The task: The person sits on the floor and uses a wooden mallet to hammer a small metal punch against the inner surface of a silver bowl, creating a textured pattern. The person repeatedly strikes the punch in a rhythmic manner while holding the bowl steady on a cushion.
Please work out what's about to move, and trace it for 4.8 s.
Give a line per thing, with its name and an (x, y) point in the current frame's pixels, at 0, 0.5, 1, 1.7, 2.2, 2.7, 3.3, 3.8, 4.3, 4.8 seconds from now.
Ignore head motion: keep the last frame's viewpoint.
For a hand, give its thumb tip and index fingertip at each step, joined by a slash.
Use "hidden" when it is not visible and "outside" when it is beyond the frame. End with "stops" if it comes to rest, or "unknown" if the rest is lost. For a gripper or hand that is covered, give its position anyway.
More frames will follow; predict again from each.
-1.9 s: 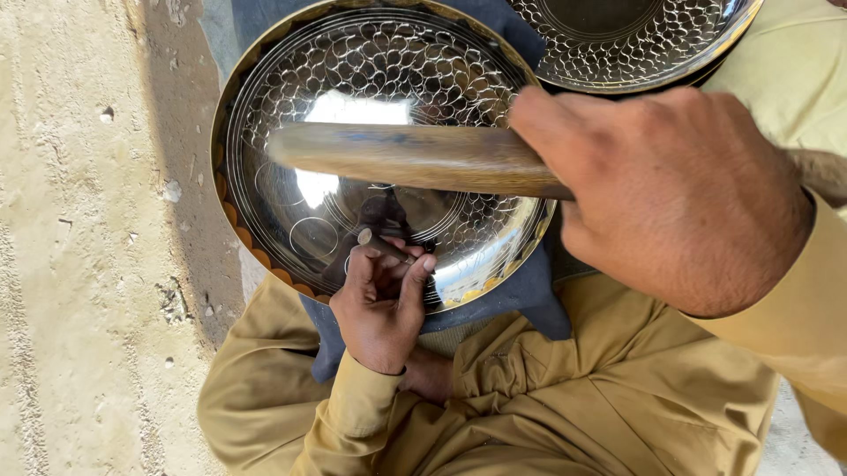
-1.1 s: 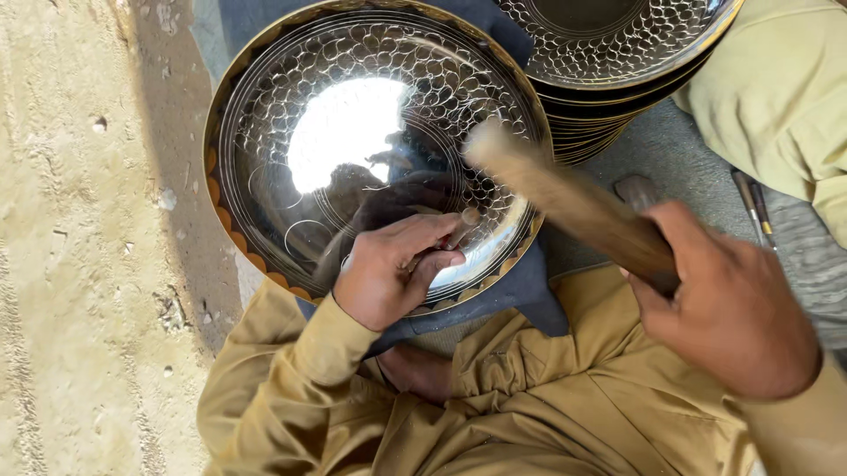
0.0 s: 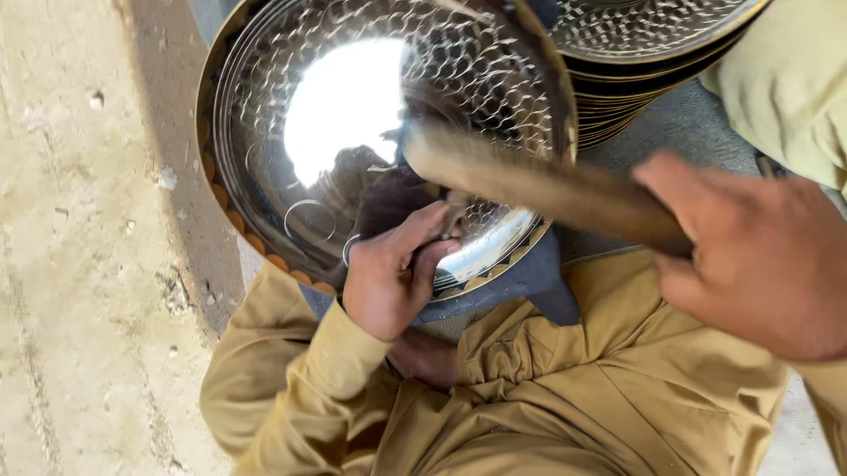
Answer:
wooden mallet stick: (589, 202) (507, 116) (572, 172) (665, 259) (590, 180) (570, 155) (474, 157) (605, 225) (623, 216) (533, 182)
small metal punch: (451, 216) (388, 232) (426, 214) (514, 236) (435, 214) (412, 222) (385, 231) (495, 224) (480, 217) hidden
left hand: (451, 244)/(444, 204) (425, 245)/(393, 239) (446, 227)/(433, 185) (468, 250)/(517, 218) (436, 232)/(439, 196) (429, 237)/(398, 234) (426, 235)/(401, 225) (472, 251)/(512, 214) (437, 241)/(483, 197) (421, 236)/(390, 215)
right hand: (654, 255)/(643, 186) (594, 151)/(546, 87) (613, 215)/(616, 154) (634, 303)/(671, 284) (667, 222)/(645, 151) (474, 179)/(496, 126) (577, 171)/(578, 92) (640, 285)/(662, 234) (653, 272)/(671, 227) (584, 174)/(580, 145)

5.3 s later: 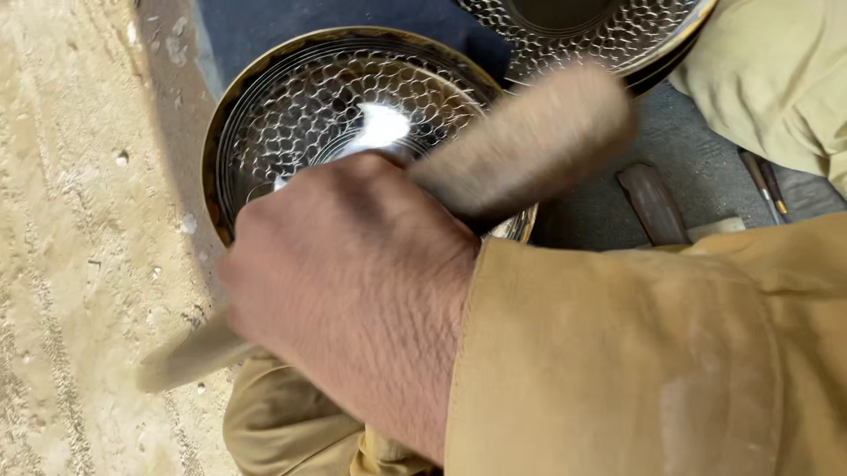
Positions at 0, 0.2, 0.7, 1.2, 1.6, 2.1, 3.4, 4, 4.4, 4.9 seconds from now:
wooden mallet stick: (410, 218) (476, 163) (466, 178) (493, 145) (496, 122) (652, 233) (610, 135) (596, 219) (567, 224) (596, 180)
small metal punch: hidden hidden hidden (260, 303) (306, 340) (309, 331) (446, 206) (461, 216) (454, 222) (392, 224)
left hand: (399, 273)/(361, 259) (399, 274)/(361, 260) (401, 270)/(364, 259) (311, 290)/(252, 260) (338, 348)/(292, 305) (338, 340)/(299, 299) (447, 242)/(452, 187) (432, 238)/(461, 198) (425, 241)/(457, 201) (417, 253)/(398, 201)
right hand: (367, 284)/(392, 243) (394, 239)/(422, 212) (392, 233)/(403, 200) (544, 199)/(538, 121) (533, 193)/(544, 148) (679, 295)/(692, 234) (588, 235)/(644, 179) (626, 278)/(640, 220) (618, 285)/(627, 222) (618, 267)/(648, 203)

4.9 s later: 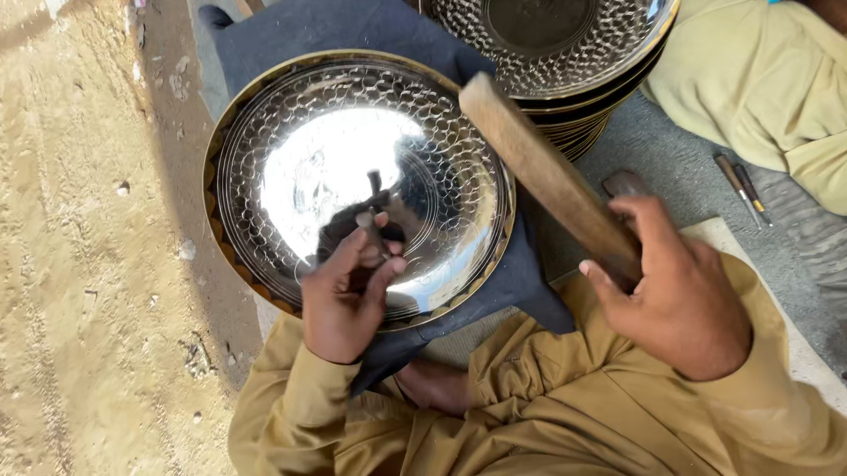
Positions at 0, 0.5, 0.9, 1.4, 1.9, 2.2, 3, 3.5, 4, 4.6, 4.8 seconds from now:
wooden mallet stick: (562, 192) (501, 186) (526, 228) (534, 207) (519, 252) (536, 225) (616, 183) (589, 261) (541, 205) (569, 209) (607, 215)
small metal punch: (377, 238) (385, 246) (400, 252) (424, 246) (448, 260) (391, 245) (450, 218) (475, 236) (423, 223) (455, 229) (453, 225)
left hand: (402, 265)/(383, 217) (405, 268)/(382, 224) (408, 268)/(398, 226) (412, 275)/(430, 228) (430, 290)/(456, 243) (407, 267)/(401, 222) (430, 240)/(456, 200) (444, 254)/(479, 226) (416, 245)/(418, 206) (445, 254)/(457, 206) (446, 250)/(458, 204)
right hand: (588, 271)/(610, 211) (572, 232)/(545, 162) (577, 255)/(543, 204) (573, 282)/(565, 234) (549, 305)/(565, 274) (540, 289)/(563, 262) (604, 277)/(624, 211) (572, 307)/(597, 266) (609, 250)/(584, 180) (622, 261)/(623, 198) (634, 289)/(643, 227)

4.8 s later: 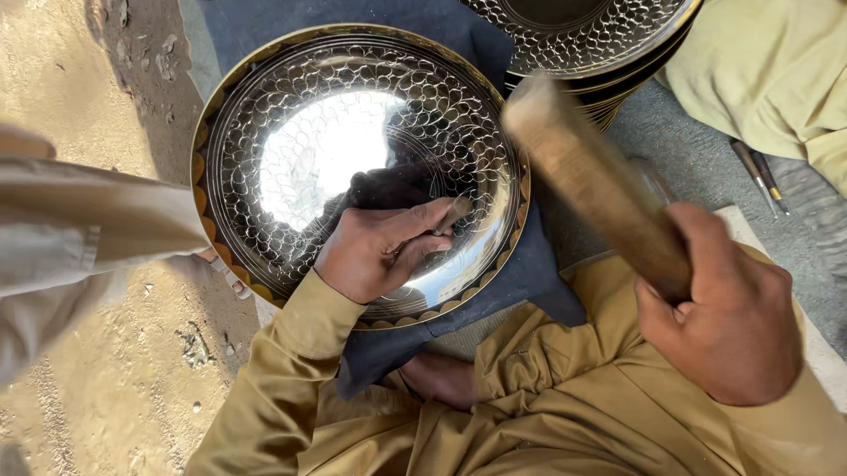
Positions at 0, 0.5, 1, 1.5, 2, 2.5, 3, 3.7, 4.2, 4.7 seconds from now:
wooden mallet stick: (611, 205) (603, 277) (584, 264) (538, 223) (497, 187) (584, 253) (556, 284) (569, 223) (568, 176) (615, 237)
small metal punch: (449, 218) (483, 249) (474, 251) (421, 230) (367, 234) (444, 234) (480, 258) (388, 275) (368, 250) (433, 239)
left hand: (442, 244)/(455, 197) (450, 265)/(491, 237) (446, 267)/(478, 239) (409, 254)/(415, 214) (405, 250)/(389, 237) (436, 257)/(441, 215) (435, 261)/(486, 244) (411, 261)/(397, 233) (410, 259)/(394, 253) (438, 251)/(436, 214)
right hand: (640, 283)/(651, 218) (580, 304)/(619, 272) (581, 304)/(610, 274) (607, 261)/(587, 198) (586, 215)/(550, 159) (650, 301)/(636, 233) (571, 316)/(597, 285) (592, 242)/(547, 186) (551, 187)/(514, 128) (649, 267)/(604, 181)

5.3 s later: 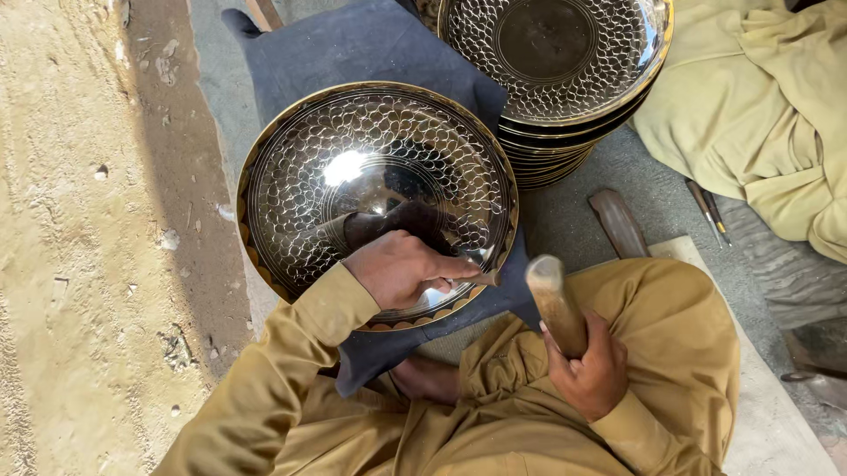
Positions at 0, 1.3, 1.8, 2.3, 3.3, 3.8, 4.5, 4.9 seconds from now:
wooden mallet stick: (560, 315) (549, 225) (539, 273) (551, 296) (511, 209) (550, 250) (533, 337) (541, 306)
small metal punch: (474, 278) (421, 257) (452, 263) (461, 279) (404, 264) (440, 263) (465, 314) (472, 288)
left hand: (437, 286)/(479, 271) (431, 279)/(424, 243) (450, 281)/(461, 250) (433, 291)/(473, 272) (424, 283)/(411, 250) (440, 283)/(447, 244) (445, 318)/(479, 311) (441, 300)/(475, 279)
right hand: (549, 339)/(566, 304) (579, 251)/(548, 190) (576, 323)/(581, 261) (547, 334)/(574, 315) (532, 222)/(497, 173) (602, 297)/(590, 235) (549, 339)/(559, 315) (552, 343)/(570, 315)

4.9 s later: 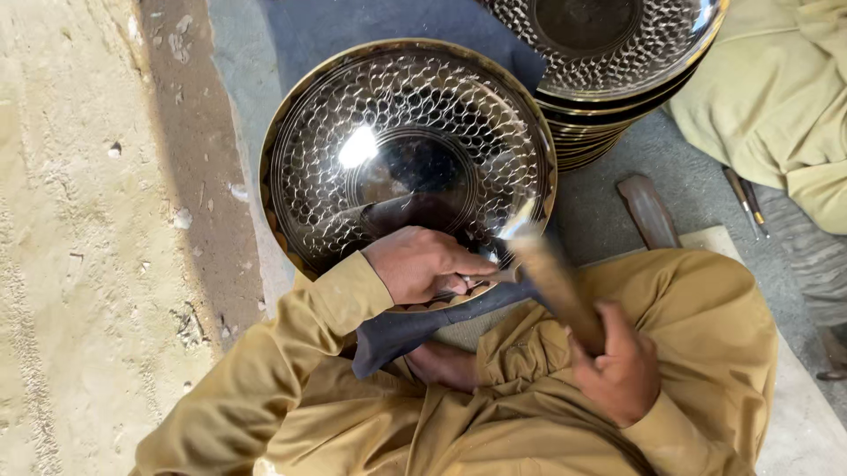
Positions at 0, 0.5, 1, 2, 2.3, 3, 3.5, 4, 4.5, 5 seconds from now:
wooden mallet stick: (560, 294) (520, 223) (587, 236) (582, 279) (581, 272) (554, 241) (552, 284) (537, 204) (595, 190) (537, 157)
small metal punch: (490, 276) (431, 248) (469, 260) (475, 276) (471, 275) (466, 269) (456, 258) (392, 202) (453, 205) (435, 209)
left hand: (457, 290)/(493, 267) (443, 271)/(432, 228) (460, 283)/(479, 242) (448, 301)/(489, 267) (446, 295)/(476, 261) (446, 293)/(471, 257) (431, 276)/(471, 245) (411, 234)/(397, 196) (455, 230)/(453, 191) (444, 230)/(437, 194)
right hand: (572, 331)/(590, 303) (580, 247)/(553, 198) (593, 304)/(599, 257) (570, 321)/(601, 298) (563, 326)/(580, 299) (585, 298)/(592, 254) (558, 326)/(578, 303) (526, 272)/(555, 249) (620, 246)/(646, 192) (631, 215)/(604, 157)

